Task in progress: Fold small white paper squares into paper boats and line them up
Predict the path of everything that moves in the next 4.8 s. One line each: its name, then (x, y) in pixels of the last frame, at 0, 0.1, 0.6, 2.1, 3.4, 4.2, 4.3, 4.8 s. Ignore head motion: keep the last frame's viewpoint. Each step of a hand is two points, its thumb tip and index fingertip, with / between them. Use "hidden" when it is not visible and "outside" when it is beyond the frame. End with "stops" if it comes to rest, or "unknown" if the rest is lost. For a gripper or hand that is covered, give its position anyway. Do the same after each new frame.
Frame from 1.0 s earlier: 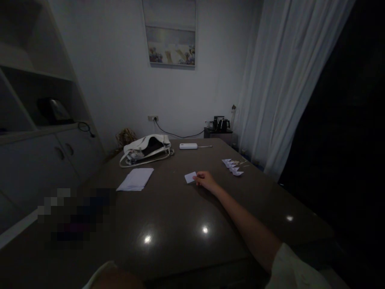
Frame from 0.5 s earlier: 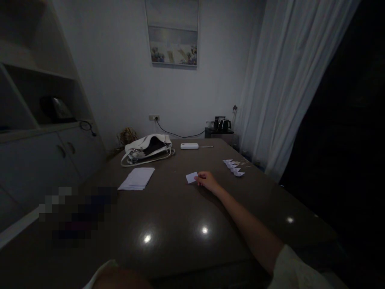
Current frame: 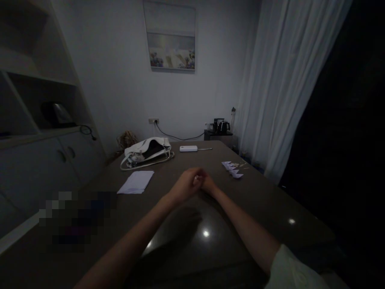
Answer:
small folded white paper: (196, 179) (190, 179) (190, 181) (187, 189) (186, 185) (189, 181) stops
left hand: (205, 183)/(209, 181) (193, 182)/(193, 174) (188, 186)/(188, 179) (189, 180)/(188, 187) (185, 176)/(183, 182) (188, 178)/(191, 175) (188, 179)/(190, 175) (190, 182)/(190, 175)
right hand: (193, 180)/(193, 186) (193, 179)/(193, 184) (191, 178)/(193, 185) (188, 180)/(194, 190) (187, 182)/(192, 189) (189, 177)/(189, 184) (190, 176)/(189, 179) (189, 178)/(188, 174)

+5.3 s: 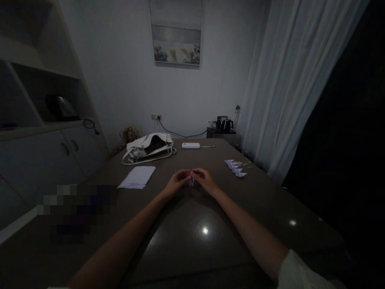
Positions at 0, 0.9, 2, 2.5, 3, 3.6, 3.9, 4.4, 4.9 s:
small folded white paper: (192, 179) (190, 178) (189, 179) (190, 179) (189, 180) (190, 180) (191, 182) (192, 188) (194, 194)
left hand: (191, 177)/(192, 173) (188, 174)/(191, 172) (187, 175)/(190, 172) (187, 176)/(191, 172) (187, 176)/(191, 172) (190, 179)/(191, 173) (191, 181)/(190, 174) (189, 182)/(189, 182) (189, 190)/(190, 192)
right hand: (191, 174)/(190, 172) (193, 172)/(191, 173) (194, 171)/(192, 174) (194, 171)/(192, 174) (193, 172)/(191, 175) (194, 173)/(191, 175) (193, 178)/(190, 176) (193, 184)/(193, 186) (199, 190)/(197, 190)

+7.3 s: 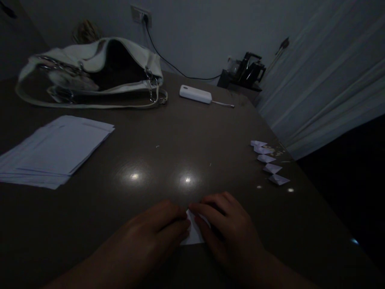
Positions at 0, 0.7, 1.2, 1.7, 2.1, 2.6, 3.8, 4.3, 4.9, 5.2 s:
small folded white paper: (193, 228) (192, 228) (194, 227) (195, 224) (190, 228) (190, 227) (192, 221) (194, 219) (191, 230) (192, 231)
left hand: (183, 230)/(194, 231) (185, 232)/(192, 230) (186, 231)/(192, 230) (186, 231)/(192, 237) (183, 212)/(185, 212) (185, 216)/(184, 215) (191, 227)/(186, 209) (193, 226)/(187, 210) (191, 227)/(188, 210) (191, 226)/(191, 209)
right hand: (201, 218)/(190, 209) (197, 222)/(190, 210) (197, 224)/(190, 211) (195, 227)/(189, 211) (192, 227)/(190, 212) (191, 226)/(194, 211) (198, 211)/(204, 203) (194, 202)/(200, 199) (199, 226)/(197, 221) (199, 230)/(198, 227)

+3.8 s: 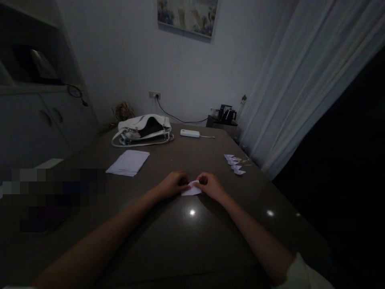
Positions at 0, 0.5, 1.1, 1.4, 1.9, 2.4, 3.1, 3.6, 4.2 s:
left hand: (191, 187)/(189, 184) (192, 187)/(189, 184) (191, 187)/(190, 184) (191, 188)/(191, 184) (192, 182)/(190, 183) (193, 179)/(191, 180) (194, 179)/(192, 182) (192, 176)/(191, 179) (192, 176)/(191, 177)

